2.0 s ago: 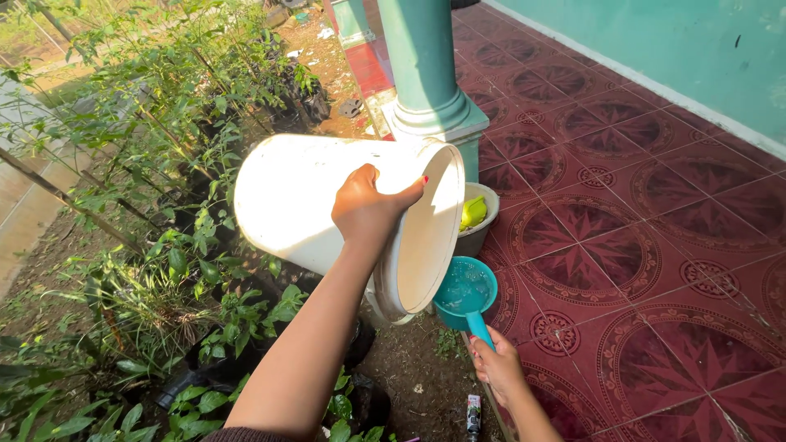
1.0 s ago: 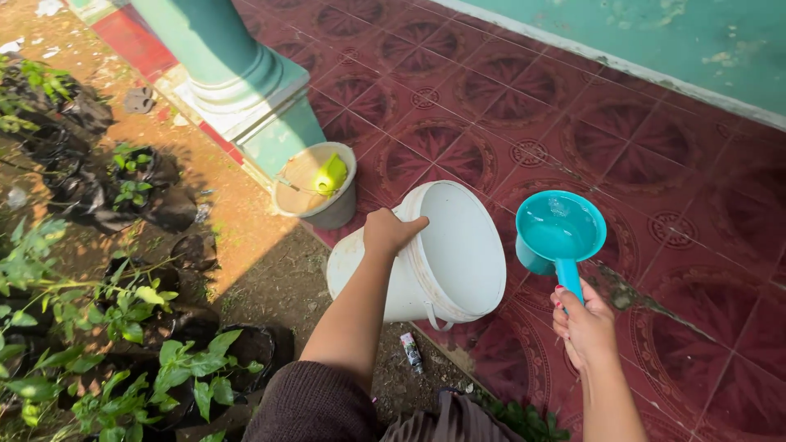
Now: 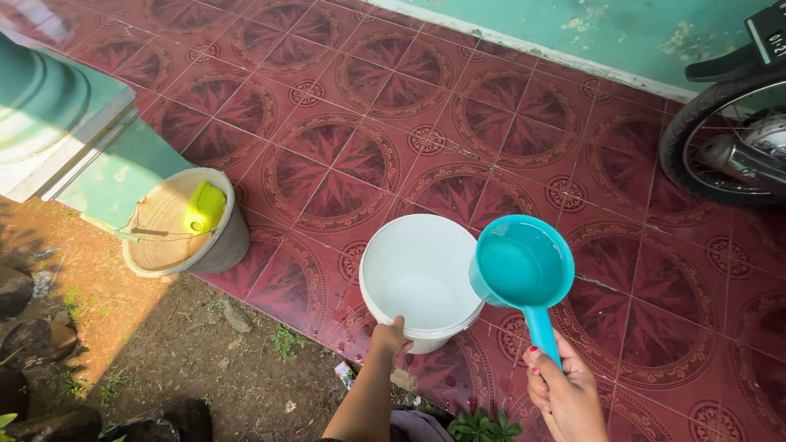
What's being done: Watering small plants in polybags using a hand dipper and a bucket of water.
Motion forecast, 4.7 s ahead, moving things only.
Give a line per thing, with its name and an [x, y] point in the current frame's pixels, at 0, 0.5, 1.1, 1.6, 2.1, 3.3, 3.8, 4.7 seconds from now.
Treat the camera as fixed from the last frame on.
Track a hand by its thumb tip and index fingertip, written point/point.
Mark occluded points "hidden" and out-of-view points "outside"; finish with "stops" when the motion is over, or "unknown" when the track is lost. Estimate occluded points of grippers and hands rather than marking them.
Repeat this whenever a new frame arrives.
white plastic bucket: [421, 282] [432, 285] [418, 346] [418, 346] hidden hidden hidden hidden
teal plastic water dipper: [524, 273] [541, 281] [438, 285] [274, 363] outside outside outside outside
left hand: [402, 317]/[406, 326] [413, 328]/[419, 329] [369, 313]/[394, 299] [212, 438]/[232, 387] outside outside outside outside
right hand: [535, 354]/[533, 322] [552, 363]/[549, 332] [481, 367]/[468, 328] [362, 404]/[343, 373] outside/[234, 436] outside outside outside

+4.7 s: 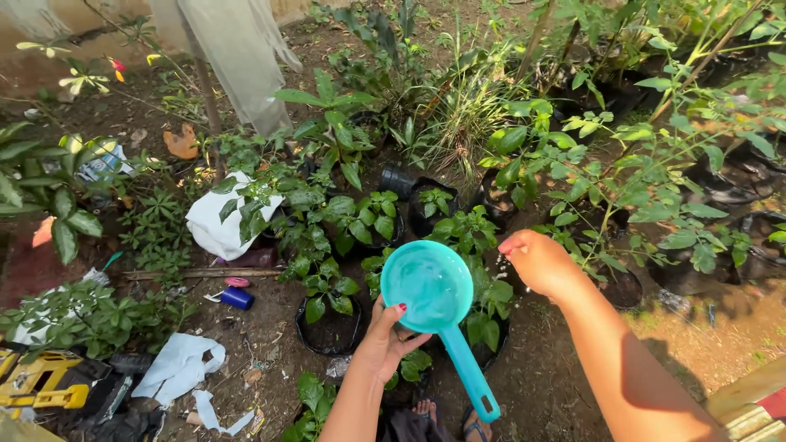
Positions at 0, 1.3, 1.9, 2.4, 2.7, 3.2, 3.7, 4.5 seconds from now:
teal plastic water dipper: [431, 297] [428, 311] [450, 307] [436, 308] [442, 304] [461, 304] stops
left hand: [402, 305]/[391, 287] [400, 322]/[385, 300] [423, 313]/[408, 290] [410, 315]/[393, 297] [415, 311]/[398, 293] [435, 308]/[419, 288] [430, 308]/[409, 287] [437, 307]/[423, 286]
right hand: [512, 254]/[502, 251] [502, 273]/[499, 277] [444, 272]/[465, 277] [502, 258]/[493, 269] [505, 260]/[498, 257] [451, 280]/[457, 277] [513, 261]/[514, 278] [453, 268]/[471, 272]

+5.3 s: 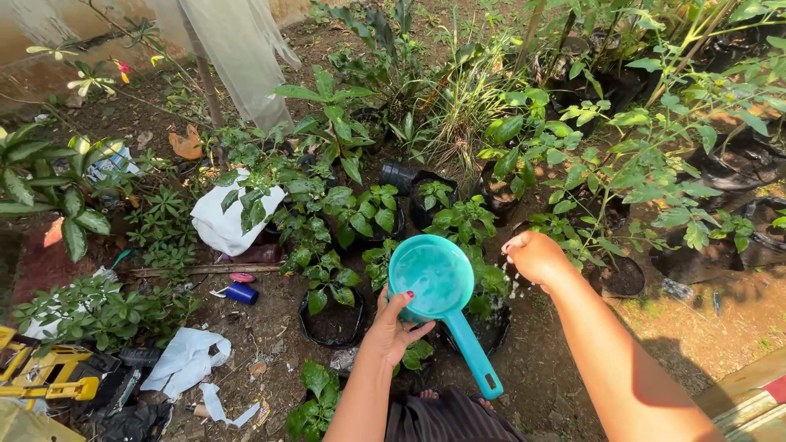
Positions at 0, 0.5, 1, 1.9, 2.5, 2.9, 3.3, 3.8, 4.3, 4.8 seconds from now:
teal plastic water dipper: [436, 287] [442, 287] [408, 287] [412, 261] [403, 266] [415, 257] [416, 257] [389, 256] [358, 245] [315, 263]
left hand: [409, 294]/[390, 281] [415, 290]/[406, 275] [378, 293]/[366, 284] [387, 264]/[376, 257] [377, 271]/[362, 266] [388, 261]/[376, 254] [390, 261]/[378, 253] [362, 263]/[350, 258] [330, 253]/[327, 246] [286, 277]/[286, 272]
right hand: [509, 249]/[505, 252] [420, 251]/[430, 260] [462, 168]/[448, 165] [394, 225]/[403, 235] [485, 162]/[475, 155] [410, 228]/[407, 226] [428, 183]/[440, 190] [486, 149]/[470, 145] [349, 225]/[345, 225] [322, 187]/[316, 202]

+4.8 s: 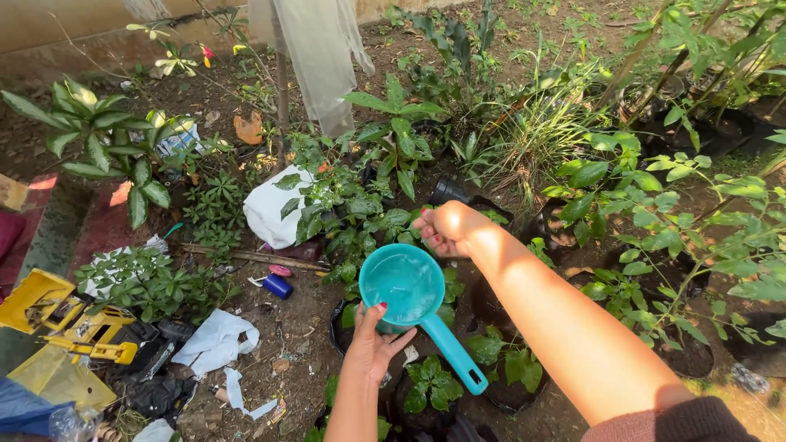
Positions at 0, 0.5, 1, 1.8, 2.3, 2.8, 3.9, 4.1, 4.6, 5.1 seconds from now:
teal plastic water dipper: [408, 293] [411, 294] [531, 316] outside outside outside outside outside outside outside
left hand: [382, 306]/[371, 294] [385, 303]/[376, 294] [503, 315]/[484, 297] outside/[739, 394] outside outside outside outside outside outside
right hand: [424, 212]/[415, 227] [459, 216]/[458, 213] [675, 326]/[678, 313] outside outside outside outside outside outside outside

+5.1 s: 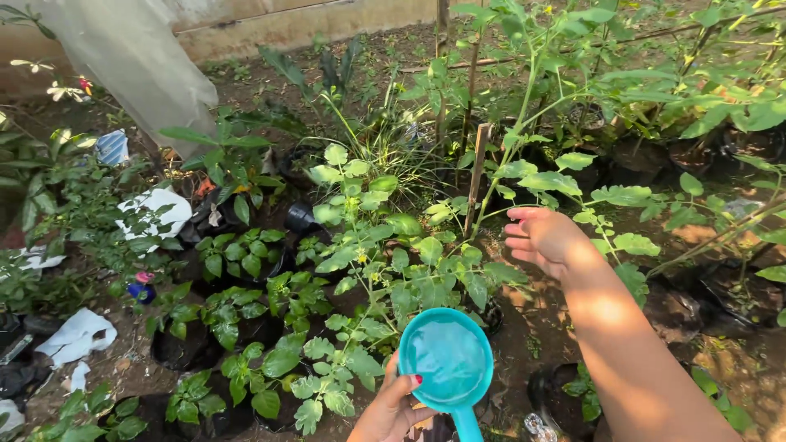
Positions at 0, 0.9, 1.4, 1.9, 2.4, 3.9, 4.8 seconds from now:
teal plastic water dipper: [448, 366] [445, 369] [421, 379] [411, 351] [405, 339] [393, 326] [392, 324]
left hand: [412, 373]/[409, 349] [412, 376]/[407, 348] [387, 388]/[385, 357] [375, 363]/[380, 329] [370, 349]/[370, 324] [357, 336]/[361, 312] [355, 334]/[361, 318]
right hand: [524, 225]/[511, 215] [463, 253]/[473, 264] [503, 232]/[491, 217] [408, 295]/[401, 295] [423, 226]/[438, 239] [408, 218]/[410, 219] [399, 254]/[393, 255]

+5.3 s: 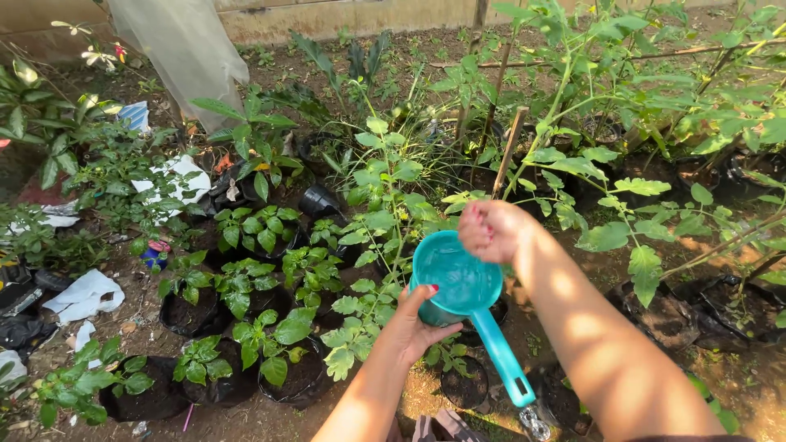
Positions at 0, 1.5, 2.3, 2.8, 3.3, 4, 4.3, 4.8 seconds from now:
teal plastic water dipper: [459, 287] [446, 282] [432, 285] [431, 285] [430, 279] [426, 277] [417, 274] [421, 271]
left hand: [432, 288]/[424, 282] [419, 285]/[412, 279] [410, 288]/[397, 275] [403, 291]/[394, 278] [402, 282]/[391, 272] [400, 280]/[394, 269] [387, 279]/[379, 267] [394, 276]/[386, 265]
right hand: [462, 215]/[480, 219] [478, 189]/[471, 192] [428, 249]/[418, 250] [473, 193]/[471, 190] [508, 189]/[498, 167] [453, 198]/[463, 207] [494, 193]/[487, 181] [500, 195]/[489, 178]

